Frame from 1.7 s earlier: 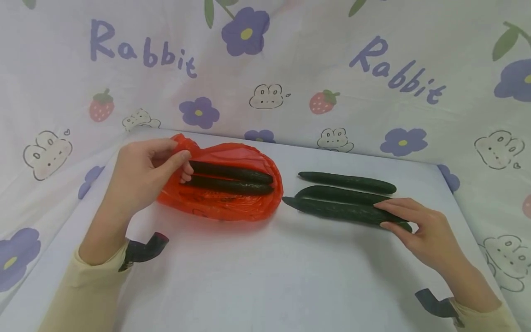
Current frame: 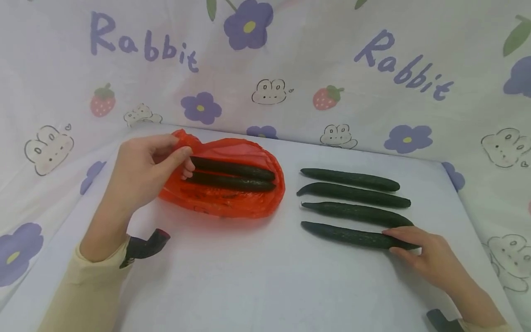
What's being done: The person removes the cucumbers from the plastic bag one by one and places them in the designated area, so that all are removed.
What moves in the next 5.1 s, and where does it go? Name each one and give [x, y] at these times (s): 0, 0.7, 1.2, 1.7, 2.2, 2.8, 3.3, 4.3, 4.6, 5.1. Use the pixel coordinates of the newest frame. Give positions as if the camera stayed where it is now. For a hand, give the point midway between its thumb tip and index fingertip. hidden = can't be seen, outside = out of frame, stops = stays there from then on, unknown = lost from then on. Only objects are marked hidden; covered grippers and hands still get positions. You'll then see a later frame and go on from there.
right hand: [380, 235] [377, 235] [377, 221] [352, 197] [328, 183] [303, 178] [287, 174] [269, 172] [263, 172] [255, 173]

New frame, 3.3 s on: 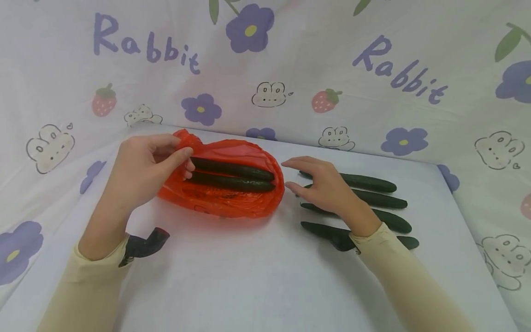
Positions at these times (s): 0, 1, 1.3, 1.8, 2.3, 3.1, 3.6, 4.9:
right hand: [287, 175] [269, 172] [263, 173] [255, 173] [253, 177] [248, 182] [247, 184] [246, 177]

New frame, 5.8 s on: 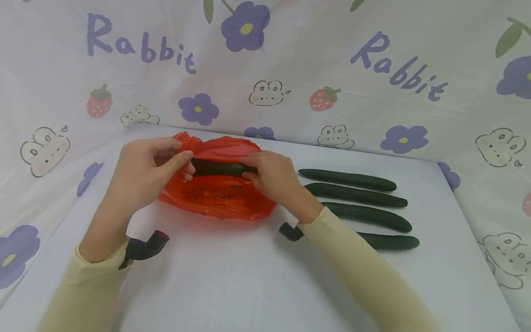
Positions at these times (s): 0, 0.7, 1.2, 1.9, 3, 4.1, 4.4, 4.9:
dark green cucumber: [227, 170] [232, 170] [241, 172] [252, 174] [278, 178] [312, 194] [319, 199] [327, 209]
right hand: [247, 168] [258, 169] [271, 173] [283, 175] [308, 179] [344, 195] [350, 199] [360, 208]

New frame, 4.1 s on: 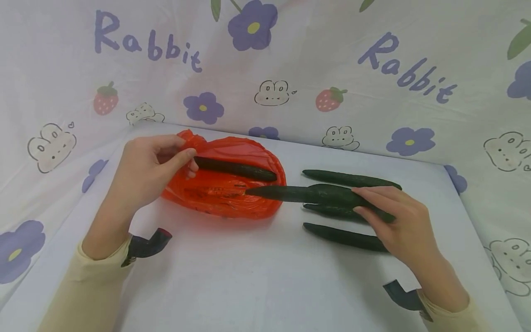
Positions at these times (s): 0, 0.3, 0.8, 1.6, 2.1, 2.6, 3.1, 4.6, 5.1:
dark green cucumber: [319, 196] [327, 200] [332, 211] [346, 227] [349, 237] [358, 246] [359, 254] [362, 262] [356, 264]
right hand: [350, 196] [357, 201] [366, 210] [384, 227] [387, 235] [388, 244] [391, 254] [387, 259] [380, 234]

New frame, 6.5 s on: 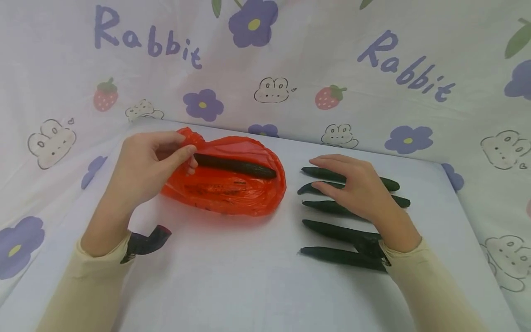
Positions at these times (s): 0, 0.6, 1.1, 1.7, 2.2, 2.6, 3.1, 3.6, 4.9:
right hand: [312, 174] [283, 164] [270, 163] [256, 165] stops

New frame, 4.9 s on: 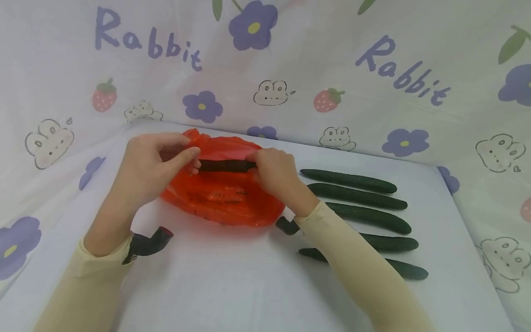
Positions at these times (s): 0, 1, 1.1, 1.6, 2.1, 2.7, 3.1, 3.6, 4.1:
dark green cucumber: [233, 166] [252, 159] [254, 159] [263, 161] [282, 168] [304, 183] [316, 190] [337, 212] [355, 241]
left hand: [212, 154] [210, 146] [209, 144] [213, 143] [213, 144] [211, 146] stops
right hand: [255, 167] [279, 161] [282, 162] [295, 164] [313, 170] [335, 185] [350, 194] [370, 214] [394, 240]

